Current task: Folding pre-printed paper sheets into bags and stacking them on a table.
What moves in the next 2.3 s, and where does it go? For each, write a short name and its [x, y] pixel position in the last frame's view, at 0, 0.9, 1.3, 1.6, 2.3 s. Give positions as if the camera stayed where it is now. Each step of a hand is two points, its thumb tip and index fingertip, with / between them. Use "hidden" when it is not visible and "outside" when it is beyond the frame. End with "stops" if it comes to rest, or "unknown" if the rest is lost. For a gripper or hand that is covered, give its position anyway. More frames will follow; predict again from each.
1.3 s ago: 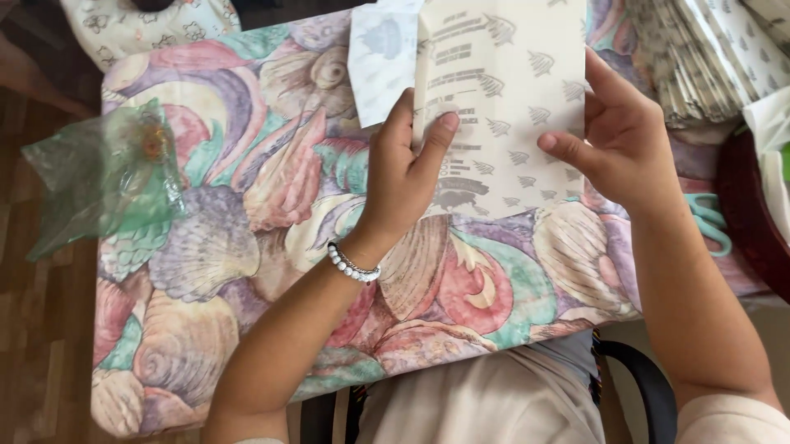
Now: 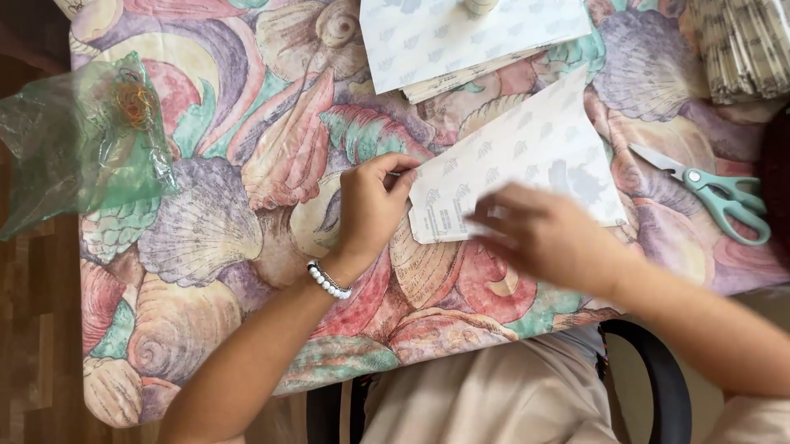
white printed paper sheet: [525, 166] [547, 195] [537, 196] [529, 198] [536, 195]
left hand: [414, 173]/[421, 164] [430, 237]/[437, 238] [434, 239]/[437, 237] [434, 250]/[440, 245] [437, 246]/[450, 238]
right hand: [471, 234]/[466, 222] [487, 259]/[477, 250] [488, 238]/[480, 234] [511, 235]/[502, 235] [515, 242]/[505, 233]

